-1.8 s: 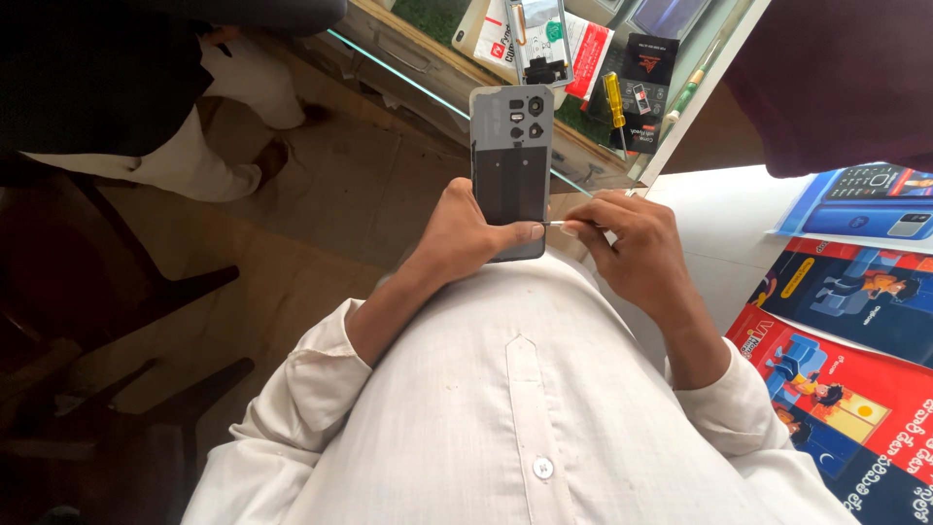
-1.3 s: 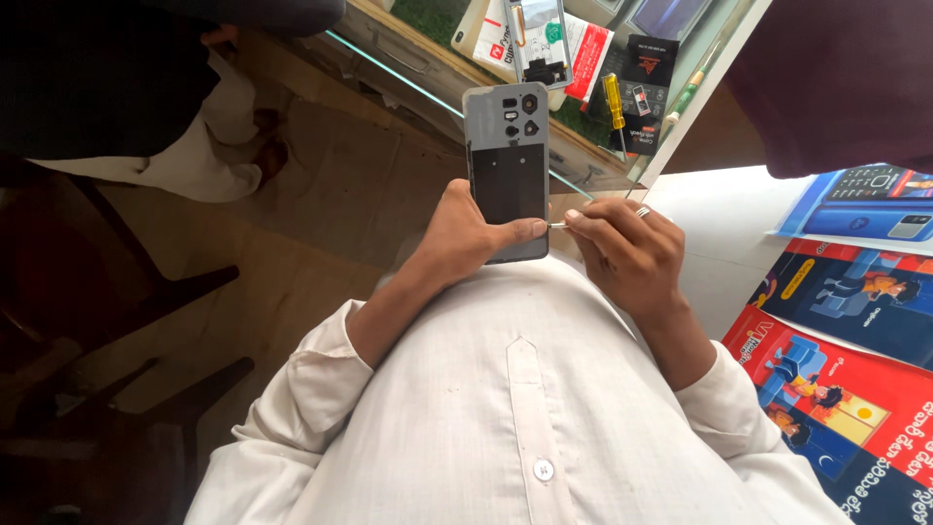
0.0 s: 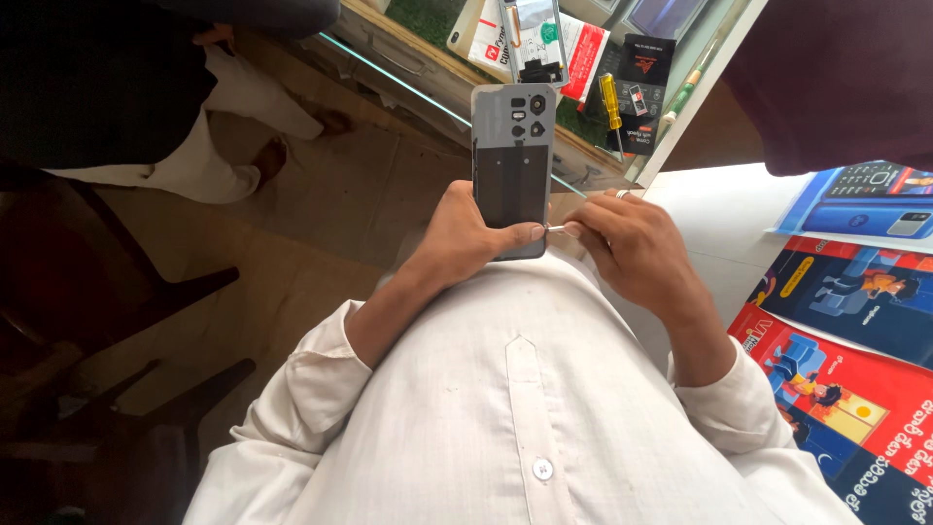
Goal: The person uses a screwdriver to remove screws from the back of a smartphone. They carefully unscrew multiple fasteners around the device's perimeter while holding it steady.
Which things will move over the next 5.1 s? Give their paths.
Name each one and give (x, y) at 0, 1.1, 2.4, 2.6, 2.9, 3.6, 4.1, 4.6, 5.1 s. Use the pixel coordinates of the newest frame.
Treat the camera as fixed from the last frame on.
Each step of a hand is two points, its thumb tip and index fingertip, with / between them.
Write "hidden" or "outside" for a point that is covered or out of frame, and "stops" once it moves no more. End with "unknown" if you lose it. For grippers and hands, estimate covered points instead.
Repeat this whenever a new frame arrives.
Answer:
gray and black phone back panel: (512, 171) (501, 141) (506, 144) (509, 145) (511, 148) (504, 140) (513, 138) (495, 128) (484, 109)
thin metal tweezers: (580, 227) (577, 217) (581, 218) (582, 219) (580, 223) (578, 217) (568, 216) (565, 199) (556, 186)
left hand: (539, 233)/(536, 211) (533, 226)/(533, 194) (537, 227)/(536, 206) (541, 223)/(537, 204) (538, 232)/(536, 212) (535, 227)/(529, 208) (536, 219)/(523, 211) (527, 210)/(527, 187) (520, 189)/(519, 172)
right hand: (565, 230)/(570, 224) (555, 218)/(567, 212) (558, 219)/(574, 216) (560, 220)/(576, 217) (570, 218)/(574, 216) (567, 214)/(566, 209) (563, 217)/(566, 213) (553, 202)/(556, 190) (544, 186)/(547, 182)

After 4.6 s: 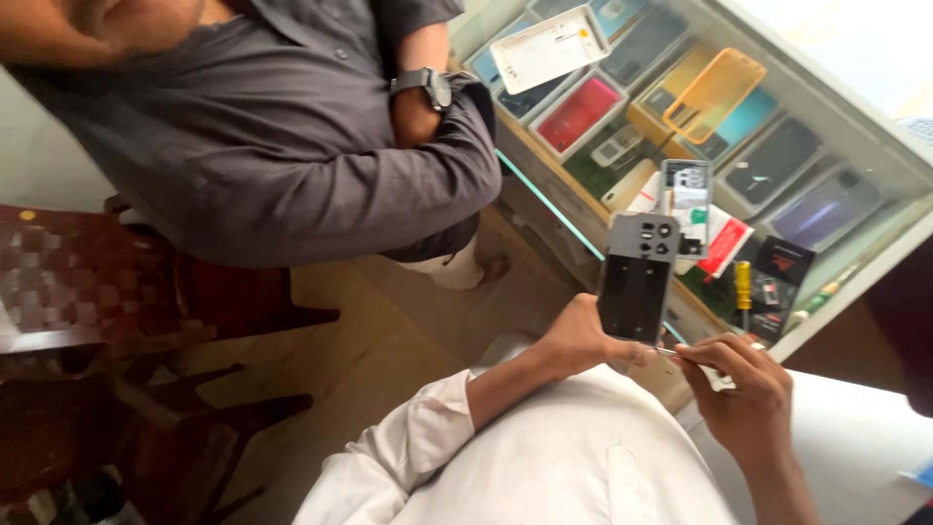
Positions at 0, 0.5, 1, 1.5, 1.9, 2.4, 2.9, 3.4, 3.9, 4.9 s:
gray and black phone back panel: (639, 280) (634, 263) (665, 231) (692, 219) (697, 218) (708, 227) (692, 238) (671, 218) (667, 211) (663, 213)
thin metal tweezers: (690, 360) (684, 345) (718, 321) (740, 317) (758, 320) (745, 324) (743, 330) (758, 321) (742, 312) (738, 310)
left hand: (652, 357)/(653, 337) (649, 337)/(651, 322) (680, 307)/(680, 295) (698, 308)/(704, 284) (711, 305)/(713, 289) (697, 307)/(699, 291) (687, 296)/(696, 301) (696, 286)/(710, 295) (692, 286)/(697, 295) (684, 286)/(686, 295)
right hand: (677, 358)/(683, 349) (672, 342)/(675, 339) (698, 320)/(701, 309) (719, 312)/(729, 310) (731, 308)/(742, 304) (726, 320)/(731, 318) (722, 328)/(731, 325) (733, 312)/(742, 310) (723, 307)/(729, 306) (720, 303)/(732, 307)

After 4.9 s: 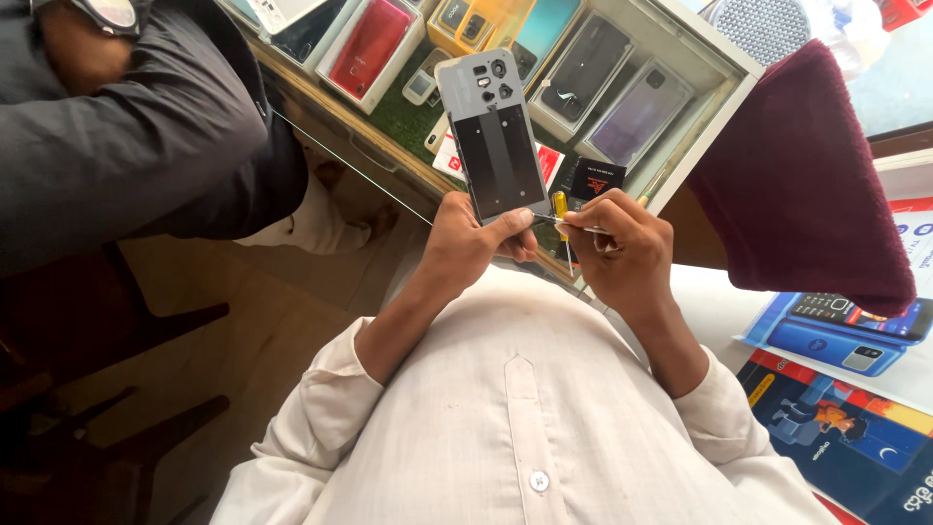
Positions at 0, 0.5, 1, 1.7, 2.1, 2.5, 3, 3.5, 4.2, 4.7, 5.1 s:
gray and black phone back panel: (493, 136) (497, 133) (503, 136) (541, 146) (544, 134) (531, 124) (514, 116) (489, 122) (509, 125) stops
thin metal tweezers: (580, 226) (587, 222) (594, 221) (588, 200) (584, 193) (586, 193) (600, 222) (612, 210) (597, 224) stops
left hand: (527, 212)/(532, 221) (529, 212)/(538, 218) (536, 212)/(547, 209) (546, 208)/(533, 219) (548, 198)/(544, 203) (549, 198)/(547, 203) (556, 195)/(564, 199) (538, 194)/(550, 189) (542, 206)/(556, 196) (550, 209)/(549, 204) (549, 210)/(552, 204)
right hand: (564, 222)/(573, 224) (571, 217)/(568, 213) (568, 219)/(570, 212) (562, 197)/(562, 200) (558, 186)/(560, 194) (561, 187)/(582, 209) (574, 196)/(587, 202) (609, 199)/(590, 190) (579, 216)/(574, 198) (574, 219)/(564, 194) (575, 218)/(563, 210)

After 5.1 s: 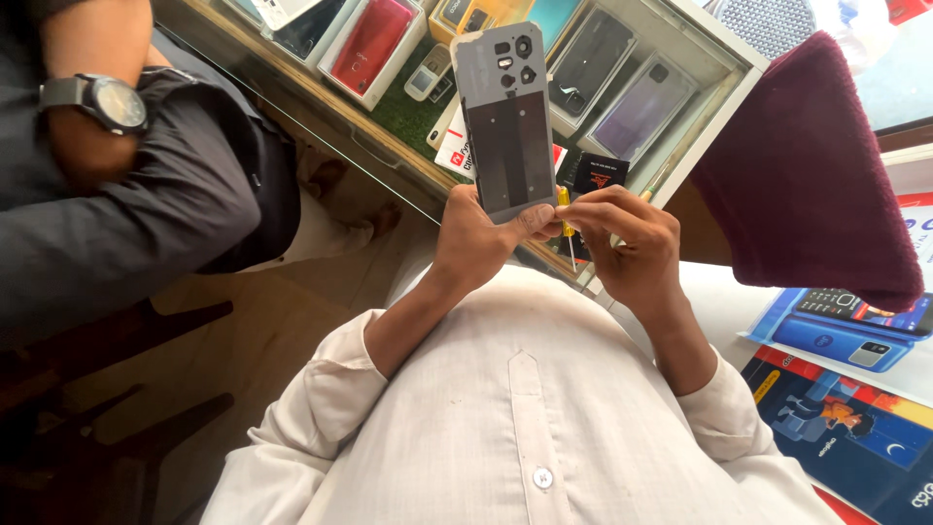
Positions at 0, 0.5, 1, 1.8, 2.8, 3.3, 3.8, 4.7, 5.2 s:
gray and black phone back panel: (504, 122) (507, 118) (522, 135) (498, 113) (496, 109) (498, 92) (505, 95) (515, 93) (524, 99)
thin metal tweezers: (590, 222) (590, 224) (587, 226) (603, 215) (602, 217) (613, 214) (607, 214) (626, 205) (619, 210)
left hand: (548, 208)/(551, 202) (551, 206)/(552, 197) (551, 224)/(544, 212) (557, 198)/(560, 178) (549, 196)/(557, 163) (573, 180)/(559, 155) (566, 183)/(563, 141) (567, 170)/(577, 162) (581, 197)/(578, 171)
right hand: (575, 216)/(561, 208) (580, 220)/(565, 197) (573, 227)/(565, 214) (582, 213)/(593, 193) (585, 212)/(587, 207) (586, 200)/(593, 194) (581, 206)/(588, 196) (621, 198)/(621, 187) (612, 206)/(607, 204)

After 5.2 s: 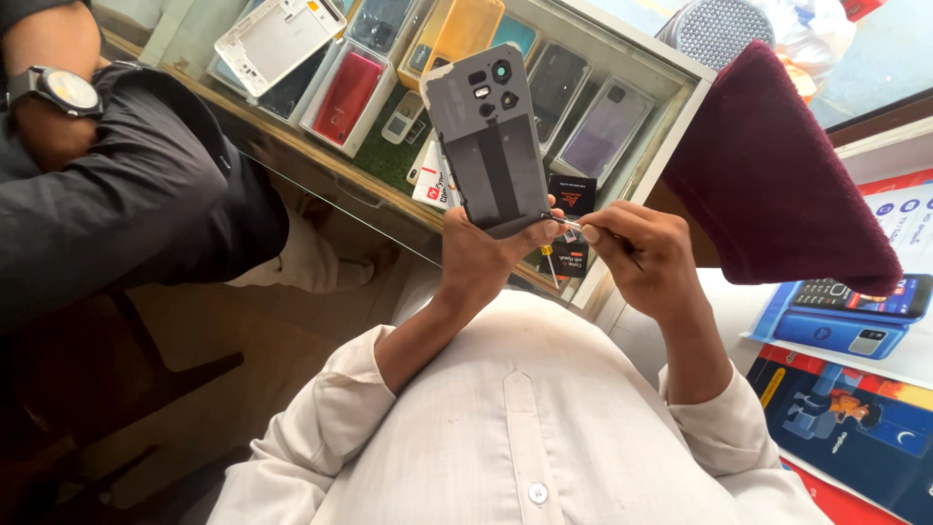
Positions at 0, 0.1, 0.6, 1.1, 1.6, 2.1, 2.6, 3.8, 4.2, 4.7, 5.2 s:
gray and black phone back panel: (488, 141) (487, 144) (490, 146) (489, 149) (497, 152) (502, 152) (507, 170) (490, 181) (526, 214) (529, 193) (554, 192)
thin metal tweezers: (592, 232) (588, 237) (594, 243) (588, 248) (589, 245) (583, 241) (593, 265) (560, 219) (573, 209) (576, 204) (588, 220)
left hand: (553, 224)/(547, 200) (554, 228)/(545, 205) (552, 225)/(548, 209) (550, 224)/(541, 210) (553, 224)/(552, 218) (534, 205)/(549, 208) (564, 251)/(564, 231) (523, 240)/(515, 228) (518, 244)/(515, 228) (522, 231)/(522, 215) (541, 235)/(533, 221)
right hand: (585, 228)/(581, 227) (581, 233)/(576, 241) (577, 247)/(587, 227) (582, 244)/(578, 235) (586, 237)/(580, 227) (586, 240)/(585, 239) (589, 256)/(580, 249) (540, 236)/(535, 237) (537, 229)/(540, 238) (546, 219)/(539, 224) (556, 224)/(560, 237)

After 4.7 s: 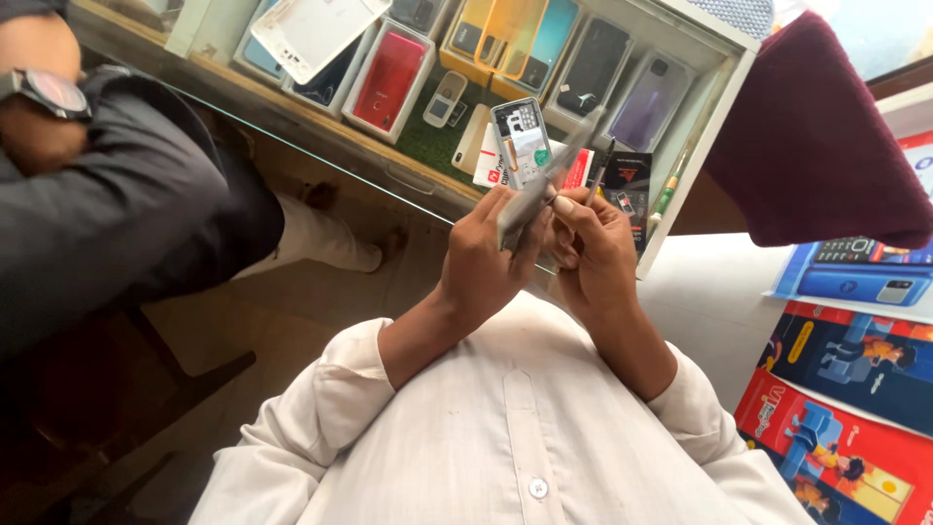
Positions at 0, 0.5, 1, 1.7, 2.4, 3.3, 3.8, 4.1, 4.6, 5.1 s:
gray and black phone back panel: (550, 172) (575, 170) (522, 141) (534, 136) (522, 120) (524, 132) (521, 132) (520, 132) (526, 132) (506, 132)
thin metal tweezers: (598, 181) (605, 197) (615, 233) (593, 258) (636, 238) (629, 234) (618, 239) (615, 244) (606, 248) (605, 251)
left hand: (544, 213)/(543, 196) (563, 216)/(554, 202) (573, 209)/(574, 206) (576, 201)/(583, 210) (570, 181)/(583, 173) (577, 197)/(585, 183) (583, 209)/(585, 193) (586, 212)/(582, 199) (582, 218)/(581, 194) (575, 209)/(573, 197)
right hand: (565, 198)/(558, 205) (571, 203)/(576, 217) (589, 206)/(605, 233) (591, 208)/(601, 215) (613, 222)/(611, 214) (608, 220)/(617, 217) (601, 225)/(604, 218) (601, 232)/(598, 221) (594, 239)/(585, 238) (588, 240)/(595, 234)

